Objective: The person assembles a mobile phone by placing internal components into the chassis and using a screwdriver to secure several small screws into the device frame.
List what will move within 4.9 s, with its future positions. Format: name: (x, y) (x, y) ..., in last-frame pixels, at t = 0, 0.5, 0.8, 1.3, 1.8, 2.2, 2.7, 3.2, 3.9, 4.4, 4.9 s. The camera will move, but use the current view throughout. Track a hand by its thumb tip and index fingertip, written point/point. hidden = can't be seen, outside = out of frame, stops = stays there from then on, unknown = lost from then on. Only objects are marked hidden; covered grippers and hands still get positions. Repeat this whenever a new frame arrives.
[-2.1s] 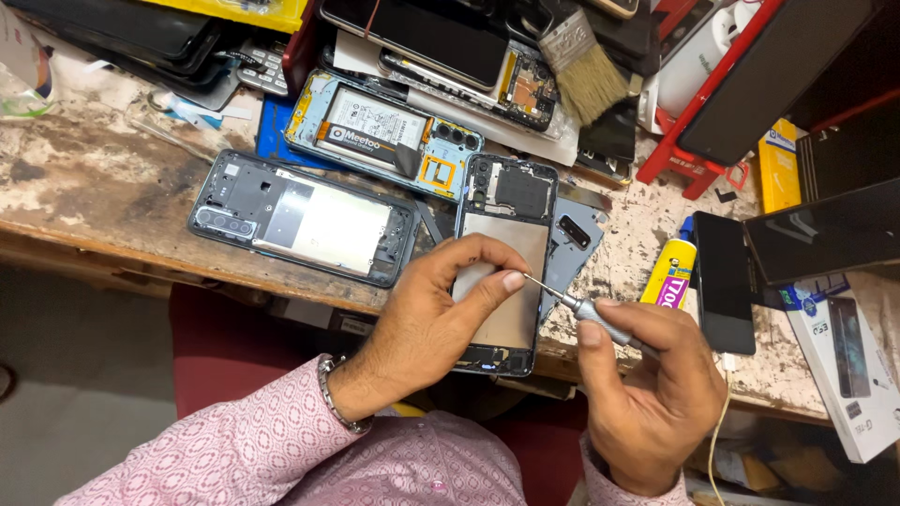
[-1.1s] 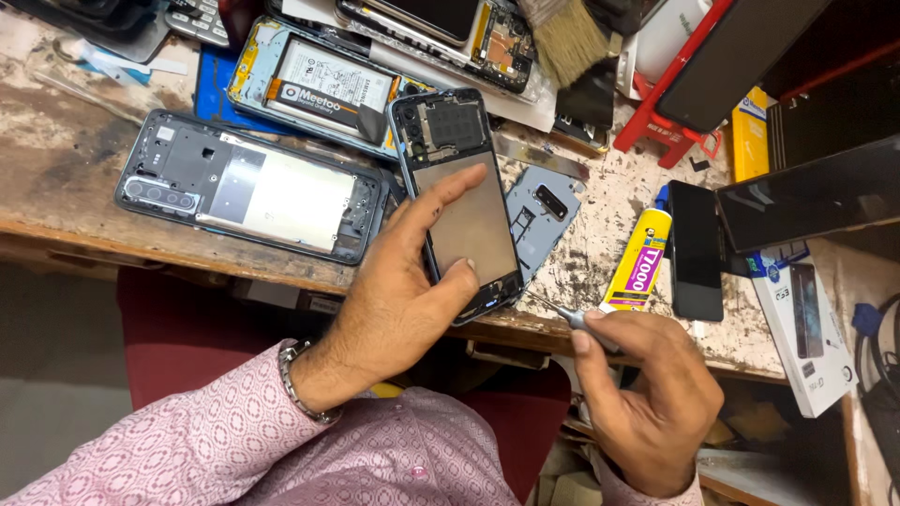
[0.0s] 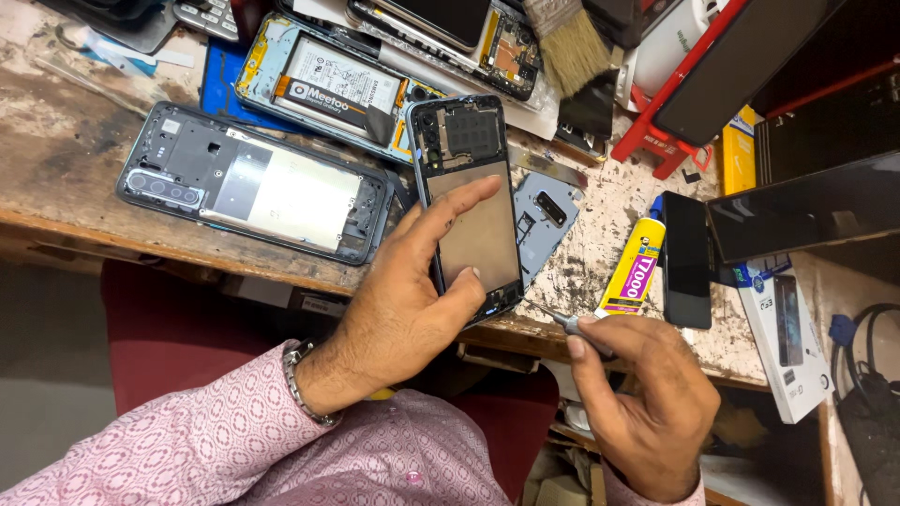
open black phone chassis with silver panel: (467, 212) (466, 213) (469, 212) (469, 214) (469, 210) (468, 215) (478, 226) (471, 227) (464, 229) (471, 233) (472, 230)
silver precision screwdriver: (579, 329) (578, 331) (576, 329) (577, 333) (578, 326) (581, 337) (579, 335) (569, 334) (614, 268) (622, 287) (578, 292)
left hand: (470, 276)/(492, 180) (469, 277)/(492, 180) (470, 277)/(495, 179) (470, 278)/(497, 179) (470, 275)/(494, 177) (469, 279)/(492, 180) (472, 286)/(497, 190) (472, 284)/(494, 185) (472, 271)/(490, 200) (491, 267)/(505, 235) (495, 266)/(504, 258)
right hand: (575, 340)/(592, 327) (574, 342)/(591, 330) (571, 340)/(588, 324) (579, 357)/(587, 320) (586, 360)/(597, 317) (586, 375)/(600, 333) (569, 349)/(604, 337) (564, 365)/(573, 337) (594, 258)/(609, 250) (620, 290)/(646, 276) (578, 300)/(612, 291)

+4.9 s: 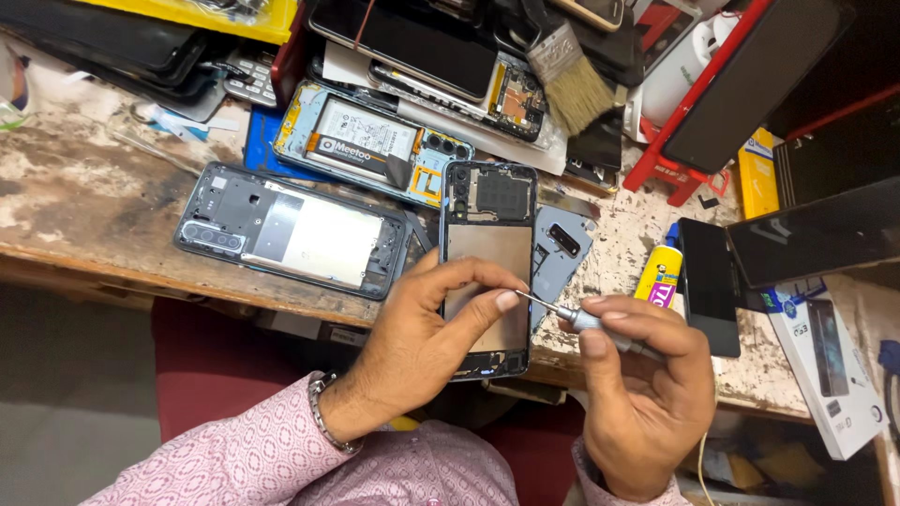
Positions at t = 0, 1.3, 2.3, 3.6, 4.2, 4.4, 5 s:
open black phone chassis with silver panel: (487, 267) (505, 285) (506, 281) (502, 284) (490, 286) (492, 287) (499, 277)
silver precision screwdriver: (588, 322) (545, 273) (557, 263) (545, 252) (638, 293) (638, 295) (598, 329)
left hand: (509, 300)/(517, 292) (497, 324)/(527, 300) (499, 320)/(529, 301) (496, 315)/(527, 294) (494, 298)/(514, 276) (497, 299)/(517, 278) (519, 299)/(523, 290)
right hand: (589, 330)/(620, 320) (544, 283)/(569, 271) (560, 287)/(601, 276) (545, 273)/(556, 241) (628, 297)/(643, 284) (631, 299)/(645, 284) (604, 340)/(621, 321)

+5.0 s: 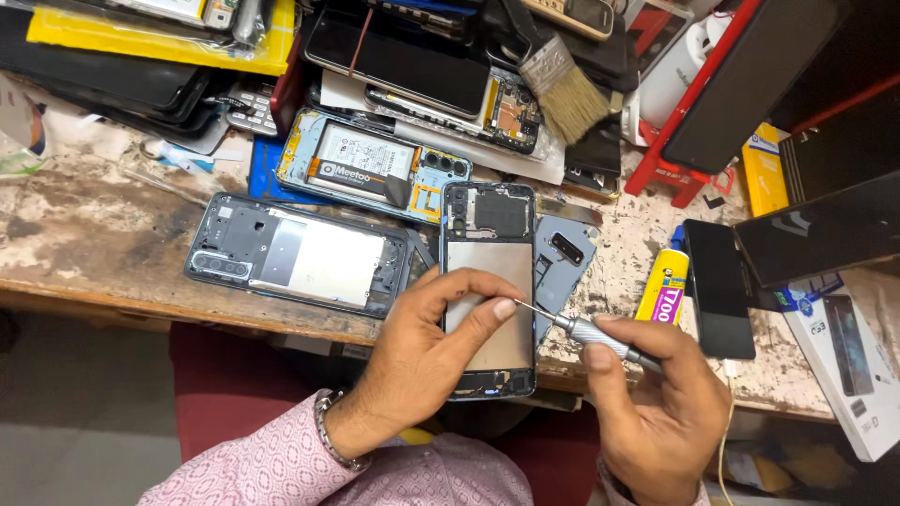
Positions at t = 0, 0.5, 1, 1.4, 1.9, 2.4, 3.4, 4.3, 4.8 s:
open black phone chassis with silver panel: (488, 288) (487, 288) (488, 290) (489, 292) (488, 295) (450, 244) stops
silver precision screwdriver: (591, 335) (588, 335) (588, 340) (586, 341) (577, 336) (562, 372) (530, 361) (529, 360) (518, 364)
left hand: (509, 309)/(513, 299) (498, 300)/(504, 294) (496, 300)/(504, 295) (500, 301)/(504, 295) (498, 305)/(508, 296) (459, 313)/(456, 217) (465, 316)/(467, 222) (466, 316)/(466, 221) (463, 311)/(460, 217)
right hand: (598, 345)/(614, 325) (590, 343)/(608, 326) (590, 347)/(609, 331) (588, 349)/(608, 330) (582, 353)/(600, 338) (566, 383)/(577, 369) (538, 379)/(542, 358) (531, 378)/(560, 366) (535, 400)/(537, 357)

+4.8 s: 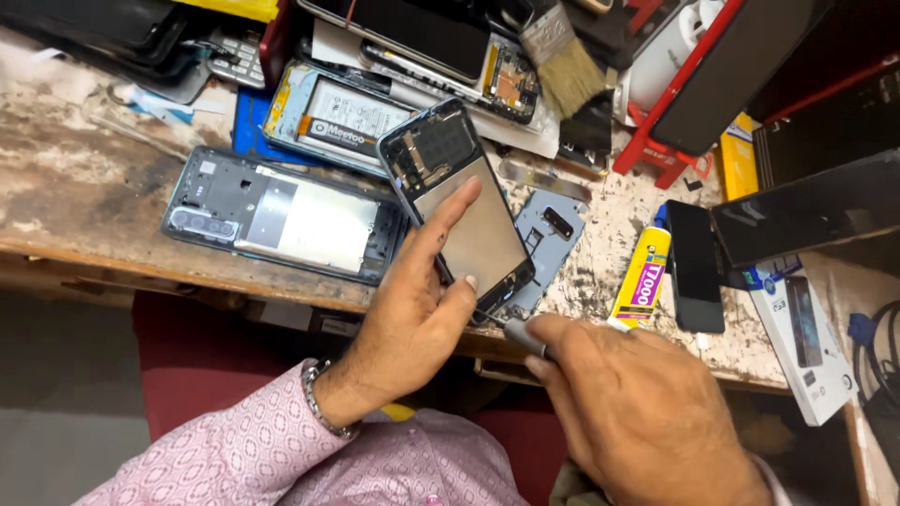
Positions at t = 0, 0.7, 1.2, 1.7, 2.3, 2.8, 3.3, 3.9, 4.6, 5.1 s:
open black phone chassis with silver panel: (457, 211) (455, 209) (453, 216) (465, 210) (523, 245) (597, 221) (616, 221) (640, 225) (502, 248) (488, 241)
silver precision screwdriver: (526, 337) (516, 325) (591, 350) (528, 347) hidden hidden hidden hidden (666, 323) (646, 315)
left hand: (468, 282)/(471, 183) (462, 286)/(468, 188) (473, 280)/(457, 176) (489, 297)/(464, 182) (522, 273)/(519, 192) (592, 250)/(616, 185) (611, 244)/(613, 204) (617, 256)/(649, 172) (503, 271)/(520, 197) (497, 256)/(501, 202)
right hand: (541, 374)/(547, 331) (511, 345)/(519, 304) (570, 332)/(574, 310) (510, 339)/(484, 339) (574, 317)/(603, 292) (665, 263)/(720, 226) (675, 271)/(734, 232) (628, 310)/(687, 305) (736, 294)/(701, 277) (619, 319)/(650, 293)

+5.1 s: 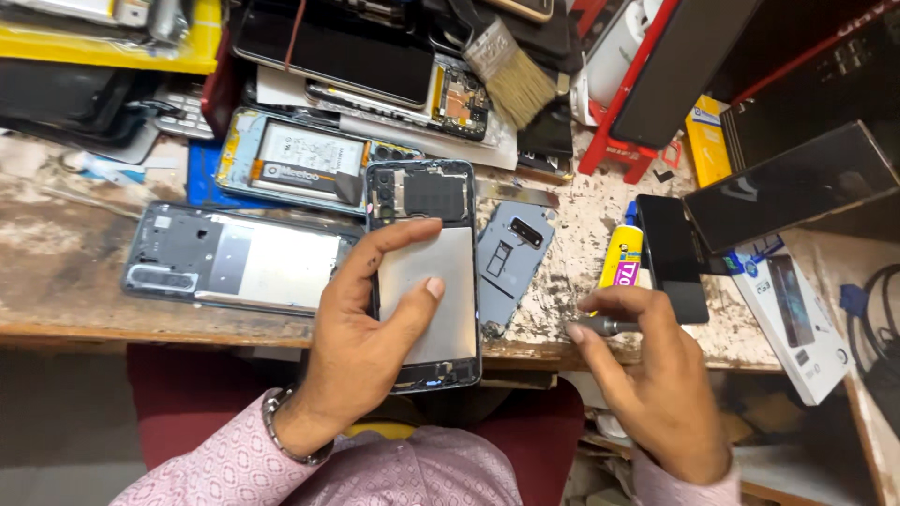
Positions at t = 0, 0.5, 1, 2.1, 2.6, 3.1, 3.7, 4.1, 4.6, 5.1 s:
open black phone chassis with silver panel: (423, 274) (426, 278) (422, 279) (425, 280) (418, 292) (429, 288) (441, 297) (444, 299) (445, 300) (424, 294)
silver precision screwdriver: (605, 325) (564, 235) (555, 234) (538, 305) (543, 315) (548, 312) (565, 285) (561, 285) (546, 277) (528, 299)
left hand: (434, 288)/(432, 231) (436, 289)/(442, 234) (442, 288)/(453, 265) (442, 284)/(447, 275) (437, 295)/(445, 286) (447, 295)/(460, 276) (444, 302)/(438, 216) (448, 305)/(443, 217) (450, 309)/(442, 217) (443, 293)/(454, 269)
right hand: (579, 332)/(606, 302) (544, 235)/(572, 217) (541, 235)/(567, 217) (523, 312)/(582, 291) (531, 316)/(585, 291) (534, 322)/(585, 297) (549, 293)/(591, 269) (544, 294)/(580, 274) (538, 292)/(566, 274) (521, 319)/(557, 301)

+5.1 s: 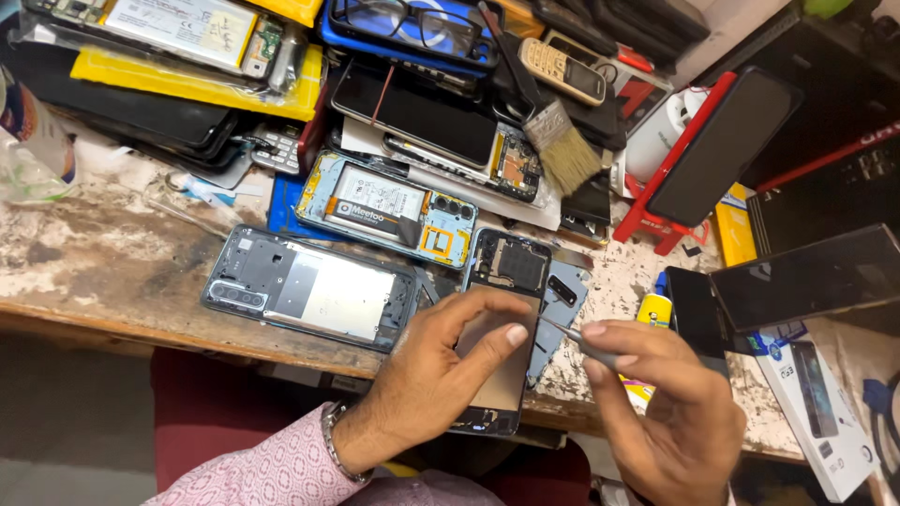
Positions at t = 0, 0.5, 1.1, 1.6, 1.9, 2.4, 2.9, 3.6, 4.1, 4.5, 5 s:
silver precision screwdriver: (599, 350) (577, 355) (587, 362) (614, 339) (607, 331) (604, 322) (599, 321) (596, 310) (611, 313) (609, 302) (605, 296)
left hand: (517, 333)/(526, 312) (506, 323)/(513, 318) (510, 329)/(517, 327) (508, 333)/(523, 279) (512, 335)/(524, 278) (507, 341)/(524, 284) (506, 341)/(523, 286) (506, 340)/(525, 287) (512, 336)/(526, 280) (514, 328)/(527, 273) (511, 317)/(527, 293)
right hand: (587, 368)/(631, 356) (569, 371)/(614, 361) (580, 367)/(624, 351) (605, 350)/(646, 336) (596, 343)/(636, 330) (591, 339)/(617, 316) (608, 352)/(622, 315) (601, 326)/(640, 326) (616, 339)/(629, 309) (602, 328)/(614, 292) (586, 293)/(595, 281)

